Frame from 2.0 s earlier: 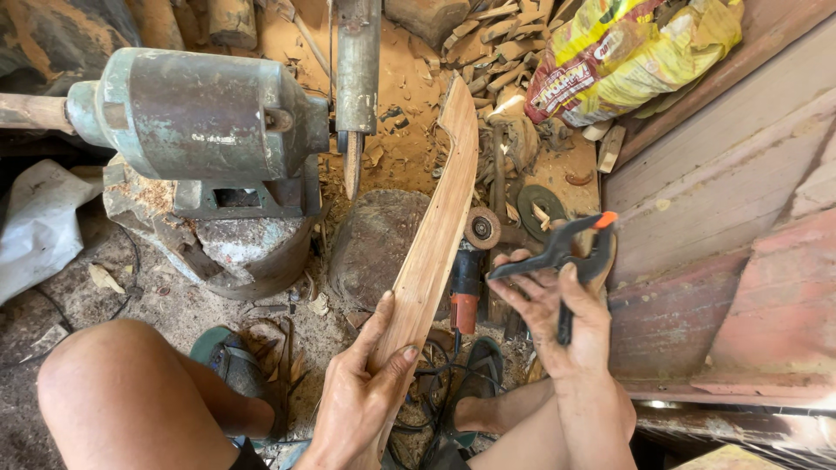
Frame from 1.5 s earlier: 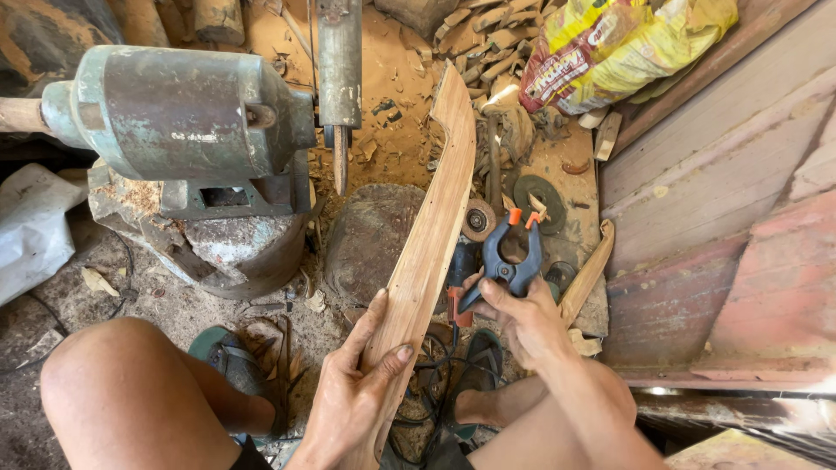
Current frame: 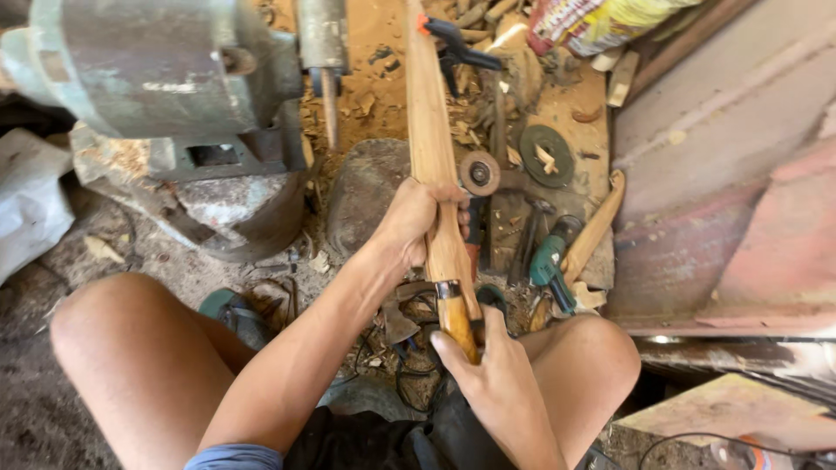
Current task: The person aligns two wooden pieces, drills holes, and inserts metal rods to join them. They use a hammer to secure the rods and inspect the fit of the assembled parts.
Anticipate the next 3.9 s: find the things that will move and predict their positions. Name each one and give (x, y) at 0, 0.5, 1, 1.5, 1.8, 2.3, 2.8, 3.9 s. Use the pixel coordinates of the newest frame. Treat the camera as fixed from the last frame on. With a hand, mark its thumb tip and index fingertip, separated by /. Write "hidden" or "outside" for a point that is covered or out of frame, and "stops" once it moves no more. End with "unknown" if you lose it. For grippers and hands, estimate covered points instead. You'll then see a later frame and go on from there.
carved wooden sheath half with raised loop: (432, 144) (408, 142) (413, 153) (384, 125) (384, 123) (427, 176) (443, 152) (460, 192)
black spring clamp with orange tips: (453, 48) (414, 79) (423, 101) (386, 60) (384, 56) (433, 120) (434, 84) (518, 136)
machete with curved wooden handle: (449, 295) (446, 280) (449, 271) (444, 291) (447, 283) (462, 285) (463, 311) (376, 352)
left hand: (459, 195)/(456, 193) (434, 166)/(434, 165) (440, 165)/(437, 163) (410, 139)/(408, 139) (410, 140)/(407, 138) (460, 197)/(459, 197) (469, 226)/(454, 202) (433, 292)/(436, 270)
right hand: (441, 344)/(469, 324) (454, 380)/(483, 348) (463, 350)/(482, 322) (485, 400)/(504, 379) (502, 404)/(523, 388) (464, 324)/(485, 309) (437, 329)/(478, 294) (594, 247)/(617, 220)

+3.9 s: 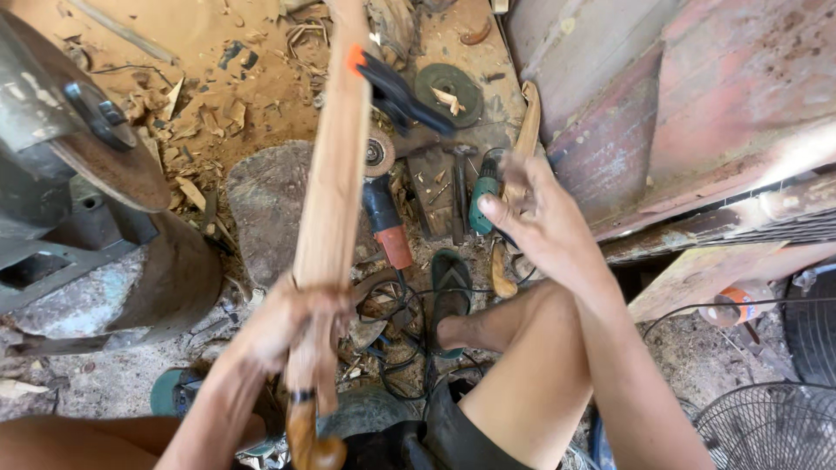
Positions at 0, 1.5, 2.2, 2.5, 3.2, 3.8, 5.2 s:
carved wooden sheath half with raised loop: (333, 189) (283, 209) (313, 200) (317, 196) (308, 196) (303, 187) (302, 228)
flat pale wooden sheath half: hidden hidden (291, 214) (277, 212) (259, 201) stops
black spring clamp with orange tips: (395, 94) (516, 193) stops
machete with curved wooden handle: (303, 398) (307, 312) (310, 252) (313, 250) (288, 204) (277, 191) (251, 209)
left hand: (344, 309)/(345, 281) (273, 227)/(306, 238) (302, 252)/(313, 247) (279, 256)/(255, 247) (342, 240)/(315, 219) (319, 223)/(307, 210) (284, 323)/(277, 285)
right hand: (484, 200)/(508, 155) (405, 215)/(404, 201) (356, 341)/(349, 308) (351, 332)/(353, 312) (346, 337)/(355, 309) (337, 355)/(364, 321) (347, 179)/(340, 189)

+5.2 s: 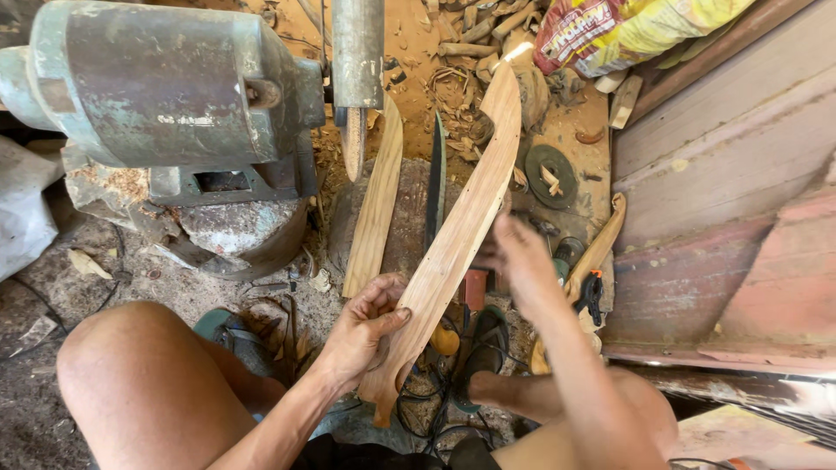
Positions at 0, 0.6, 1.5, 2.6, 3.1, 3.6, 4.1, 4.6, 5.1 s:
carved wooden sheath half with raised loop: (453, 248) (474, 268) (464, 287) (476, 278) (473, 277) (474, 277) (484, 286) (444, 254) (445, 250)
left hand: (407, 317)/(410, 284) (421, 297)/(428, 291) (432, 296)/(441, 291) (446, 312)/(450, 296) (445, 312)/(445, 295) (444, 313)/(446, 299) (465, 333)/(450, 299) (424, 292)/(456, 281) (423, 283)/(459, 280)
right hand: (500, 226)/(480, 228) (519, 238)/(503, 229) (504, 256)/(489, 249) (518, 239)/(506, 243) (510, 244)/(497, 244) (509, 245)/(497, 242) (533, 234)/(524, 238) (508, 237)/(491, 244) (488, 249)/(475, 258)

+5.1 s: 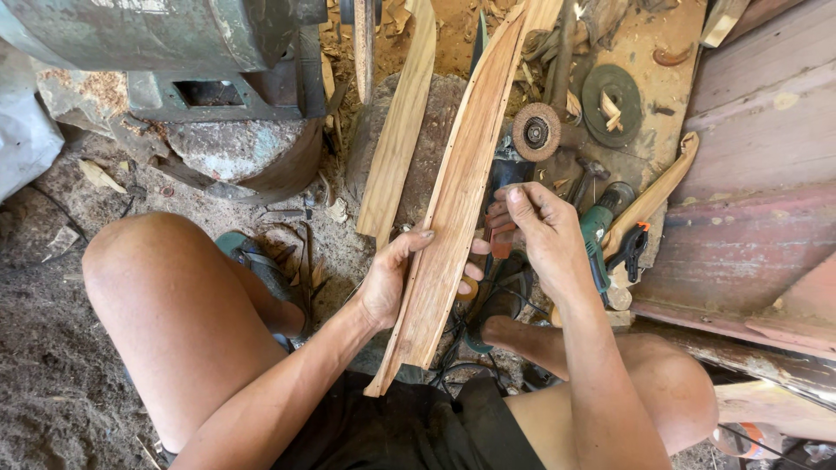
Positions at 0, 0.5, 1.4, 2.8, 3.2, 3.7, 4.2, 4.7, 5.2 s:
carved wooden sheath half with raised loop: (460, 189) (463, 186) (470, 204) (478, 242) (476, 243) (496, 265) (489, 268) (482, 267) (473, 260)
left hand: (429, 228)/(473, 226) (426, 231)/(471, 227) (426, 227)/(479, 259) (449, 58)/(526, 78) (456, 74)/(508, 75) (521, 111)/(558, 86) (527, 85)/(561, 76) (513, 91)/(535, 87) (490, 84)/(533, 79)
right hand: (513, 191)/(496, 200) (508, 192)/(493, 201) (527, 180)/(499, 171) (440, 249)/(495, 201) (444, 256)/(488, 214) (533, 257)/(464, 237) (524, 264)/(446, 243) (516, 258)/(442, 257) (505, 240)/(427, 256)

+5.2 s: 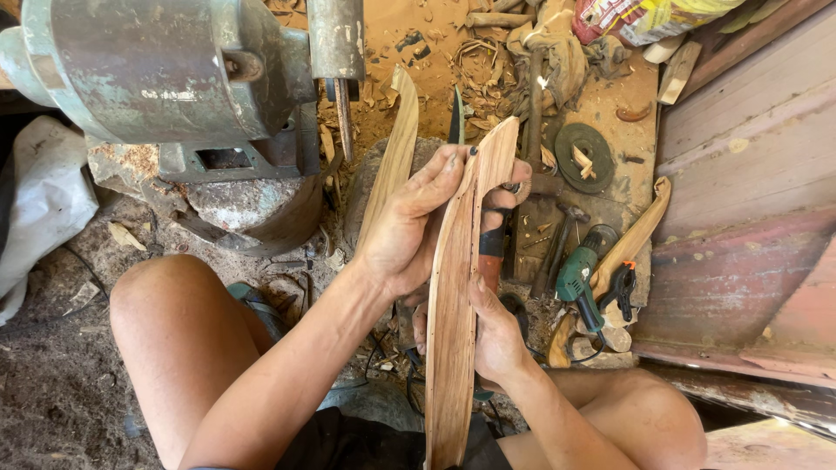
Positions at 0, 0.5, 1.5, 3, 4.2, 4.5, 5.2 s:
carved wooden sheath half with raised loop: (453, 298) (474, 295) (499, 281) (473, 265) (402, 183) (395, 185) (386, 190)
flat pale wooden sheath half: (392, 170) (392, 170) (392, 170) (392, 170) (392, 170) (392, 170) (419, 170)
left hand: (452, 156)/(487, 150) (432, 267)/(436, 255) (463, 329)/(477, 330) (447, 310)/(474, 324) (394, 194)/(383, 179) (388, 202)/(374, 186) (389, 236)/(365, 198)
right hand: (482, 281)/(418, 299) (505, 253)/(446, 266) (548, 227)/(488, 228) (495, 246)/(490, 243) (469, 262)/(473, 248) stops

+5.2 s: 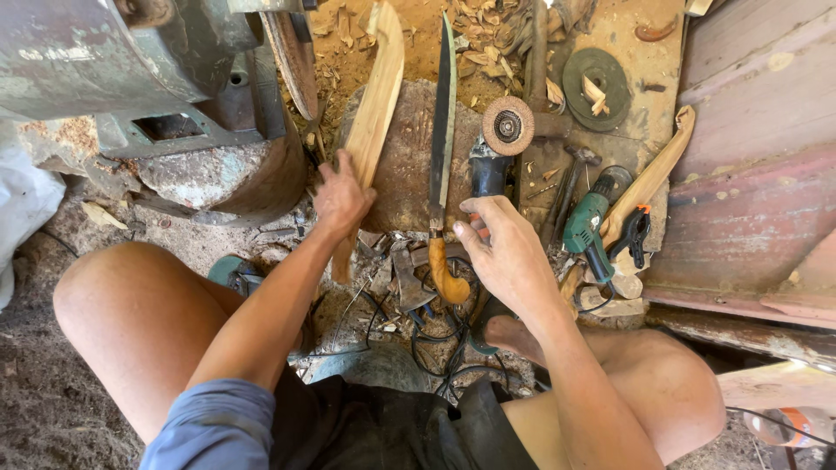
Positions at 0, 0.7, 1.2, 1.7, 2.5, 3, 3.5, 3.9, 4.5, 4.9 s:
carved wooden sheath half with raised loop: (366, 141) (429, 102) (426, 97) (424, 102) (423, 107) (416, 98) (422, 100) (424, 101) (528, 156) (557, 151)
flat pale wooden sheath half: (392, 124) (421, 107) hidden hidden hidden hidden hidden hidden (523, 166) (559, 165)
left hand: (374, 194)/(343, 153) (415, 142)/(429, 122) (455, 130)/(441, 98) (450, 122)/(440, 103) (451, 124)/(439, 105) (434, 115)/(448, 102) (444, 116)/(442, 91) (442, 115)/(448, 89) (520, 228)/(517, 163) (491, 247)/(490, 133)
right hand: (459, 227)/(464, 209) (408, 300)/(411, 225) (458, 282)/(478, 233) (463, 273)/(483, 224) (464, 273)/(486, 228) (514, 271)/(482, 223) (467, 289)/(479, 236) (464, 293)/(477, 238) (662, 257)/(663, 234) (665, 127)/outside

